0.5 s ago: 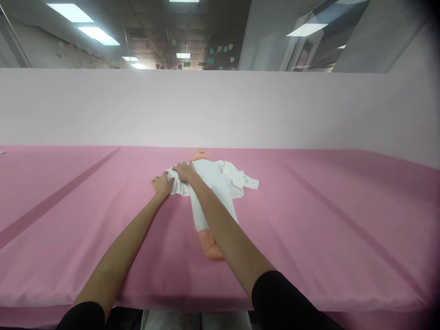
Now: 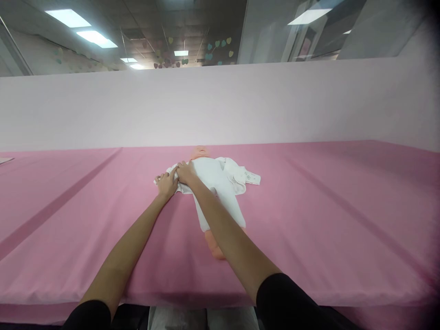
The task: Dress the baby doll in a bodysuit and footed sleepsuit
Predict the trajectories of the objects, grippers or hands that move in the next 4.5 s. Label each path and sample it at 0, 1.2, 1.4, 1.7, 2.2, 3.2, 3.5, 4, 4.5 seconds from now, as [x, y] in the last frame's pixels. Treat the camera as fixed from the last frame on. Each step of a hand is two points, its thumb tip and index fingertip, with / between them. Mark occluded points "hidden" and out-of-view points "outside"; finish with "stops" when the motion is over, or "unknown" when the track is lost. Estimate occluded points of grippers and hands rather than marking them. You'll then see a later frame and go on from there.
plain white baby top: [234, 177] [235, 177] [235, 178] [234, 177] [234, 177] [192, 185] [181, 187] [183, 184] [233, 171]
left hand: [177, 178]/[176, 169] [164, 181]/[165, 182] [165, 181]/[165, 183] [171, 176]/[167, 179] [173, 178]/[166, 173] unknown
right hand: [179, 175]/[177, 172] [176, 174]/[179, 171] [178, 172]/[180, 173] [175, 176]/[173, 176] [175, 178]/[173, 175] [176, 177]/[173, 166] [211, 163]/[209, 162] [231, 170]/[231, 171] [231, 175]/[231, 170]

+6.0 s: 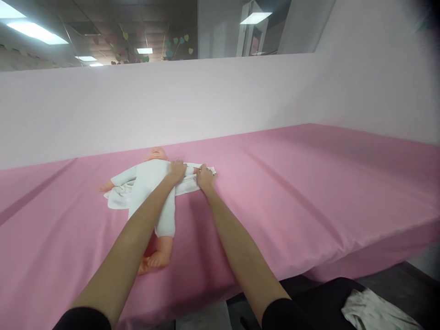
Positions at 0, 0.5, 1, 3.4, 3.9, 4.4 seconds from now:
baby doll with white cloth body: [151, 182] [146, 183] [148, 183] [129, 171] [104, 181] [104, 188]
plain white baby top: [187, 183] [185, 185] [185, 186] [166, 187] stops
left hand: [183, 174]/[186, 171] [178, 174]/[181, 169] [178, 173]/[182, 168] [113, 166]/[106, 160] [87, 179]/[79, 174] [89, 181]/[85, 176]
right hand: [200, 170]/[199, 170] [204, 172]/[202, 172] [202, 171]/[201, 172] [121, 164]/[133, 156] [99, 177]/[109, 170] [104, 180]/[114, 177]

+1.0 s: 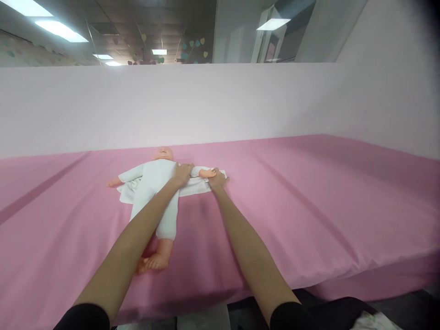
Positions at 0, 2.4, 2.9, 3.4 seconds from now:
baby doll with white cloth body: [157, 181] [142, 167] [117, 175] [116, 181]
plain white baby top: [195, 186] [176, 186] stops
left hand: [188, 173]/[193, 169] [130, 160]/[122, 155] [103, 171]/[96, 166] [105, 173]/[101, 168]
right hand: [211, 173]/[211, 174] [137, 159]/[148, 153] [114, 170]/[123, 164] [118, 174]/[126, 172]

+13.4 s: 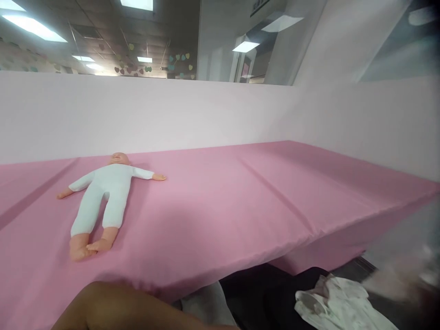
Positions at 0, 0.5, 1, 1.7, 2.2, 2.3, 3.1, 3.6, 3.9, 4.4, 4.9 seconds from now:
cream printed baby shirt: hidden [260, 195] [258, 184] [161, 192] [161, 189] [157, 192] [169, 197] [169, 196] [171, 194] [175, 187] [173, 187]

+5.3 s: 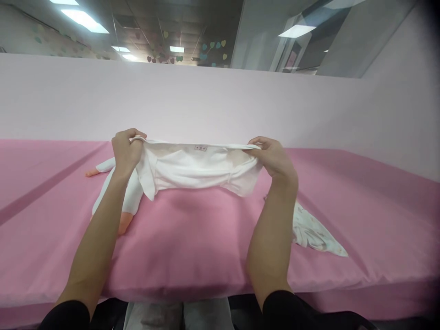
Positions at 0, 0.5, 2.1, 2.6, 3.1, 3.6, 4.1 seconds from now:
baby doll with white cloth body: [111, 176] [111, 176] [111, 176] [111, 176] [111, 176] [140, 164] [126, 168]
cream printed baby shirt: [197, 169] [191, 216] [200, 198] [197, 190] stops
left hand: [138, 143]/[146, 140] [154, 154]/[155, 152] [166, 166]/[164, 170] [166, 167]/[164, 170] [167, 164]/[162, 167] [133, 158]/[123, 157] [130, 163]/[125, 173]
right hand: [243, 152]/[247, 149] [249, 157]/[250, 152] [230, 170]/[232, 172] [227, 164]/[228, 166] [226, 166]/[227, 170] [227, 166]/[228, 167] [190, 176]/[189, 176]

